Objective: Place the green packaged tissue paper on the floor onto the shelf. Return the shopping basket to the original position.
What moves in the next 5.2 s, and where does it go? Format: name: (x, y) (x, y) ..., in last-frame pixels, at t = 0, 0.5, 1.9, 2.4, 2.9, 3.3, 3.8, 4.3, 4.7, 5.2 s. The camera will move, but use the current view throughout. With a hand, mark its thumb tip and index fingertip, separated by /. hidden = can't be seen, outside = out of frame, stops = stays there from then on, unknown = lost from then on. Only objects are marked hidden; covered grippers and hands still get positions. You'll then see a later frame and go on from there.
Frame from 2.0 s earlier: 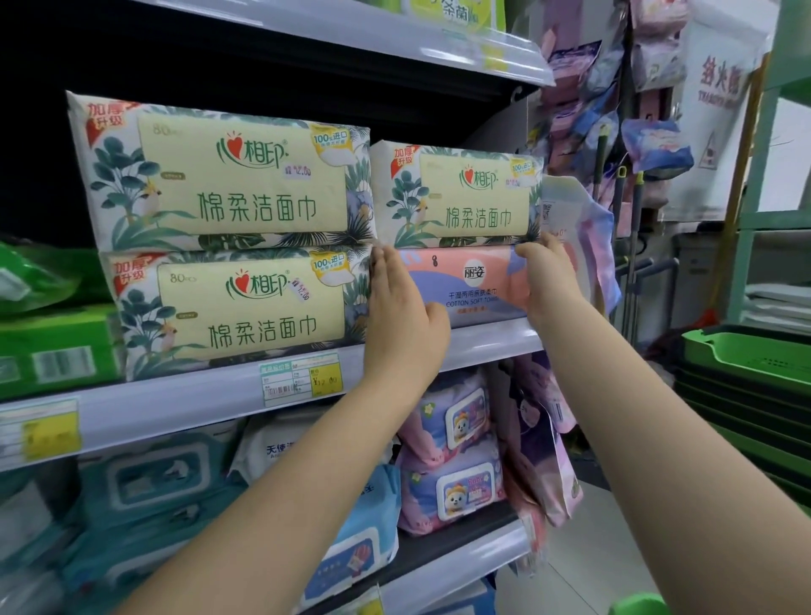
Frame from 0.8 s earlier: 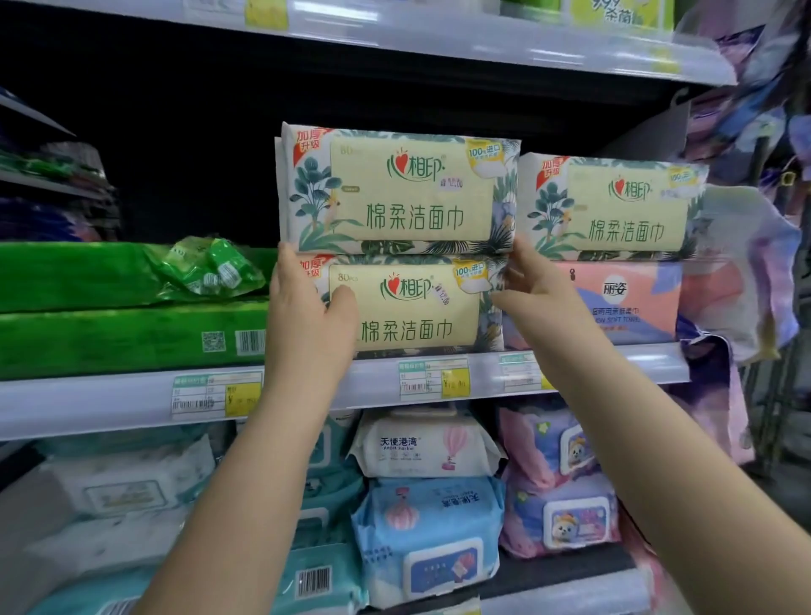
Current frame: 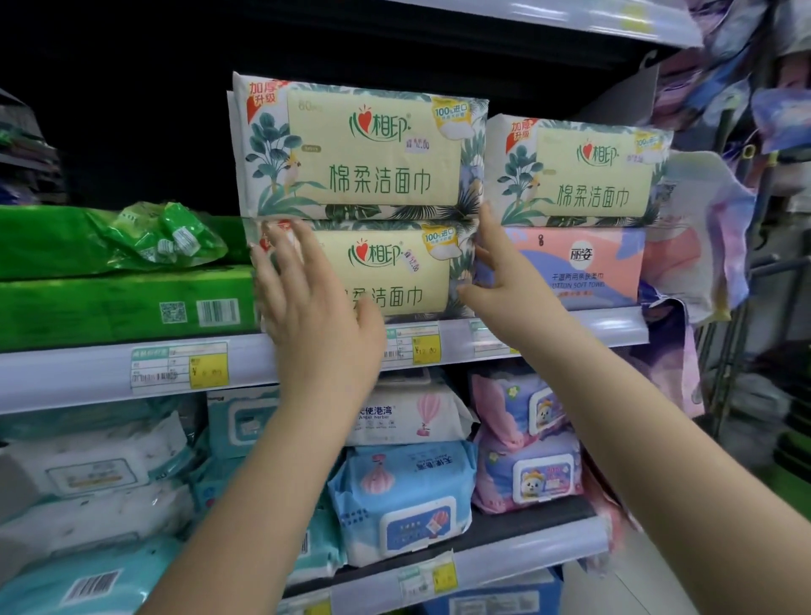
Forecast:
left hand: (356, 286)/(283, 208) (550, 474)/(528, 381) outside outside outside outside outside outside outside outside
right hand: (460, 283)/(481, 193) (601, 433)/(605, 341) outside outside outside outside outside outside outside unknown

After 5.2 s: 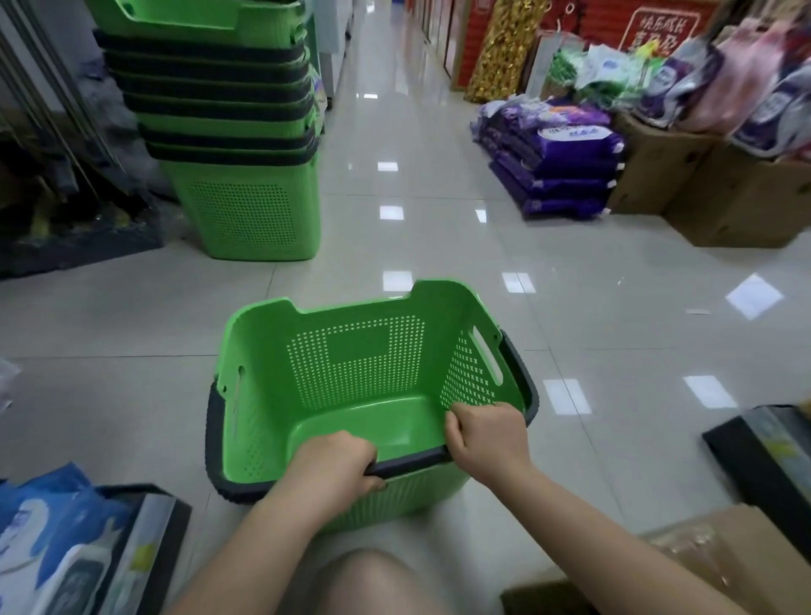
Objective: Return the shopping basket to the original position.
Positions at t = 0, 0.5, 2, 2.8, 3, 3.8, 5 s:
green shopping basket with black handle: (365, 399) (378, 412) outside hidden outside outside outside
left hand: (386, 472)/(365, 463) (382, 351)/(326, 344) outside unknown
right hand: (452, 411)/(469, 434) (442, 281)/(471, 310) outside unknown

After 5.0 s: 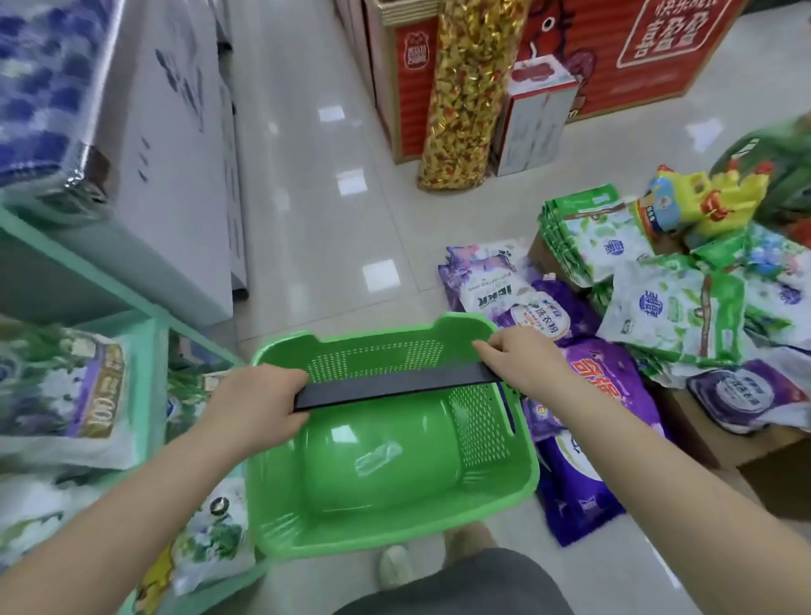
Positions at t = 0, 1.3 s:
green shopping basket with black handle: (390, 437) (385, 335)
left hand: (306, 395)/(289, 401) (344, 351)/(340, 348)
right hand: (474, 338)/(506, 364) (421, 336)/(434, 338)

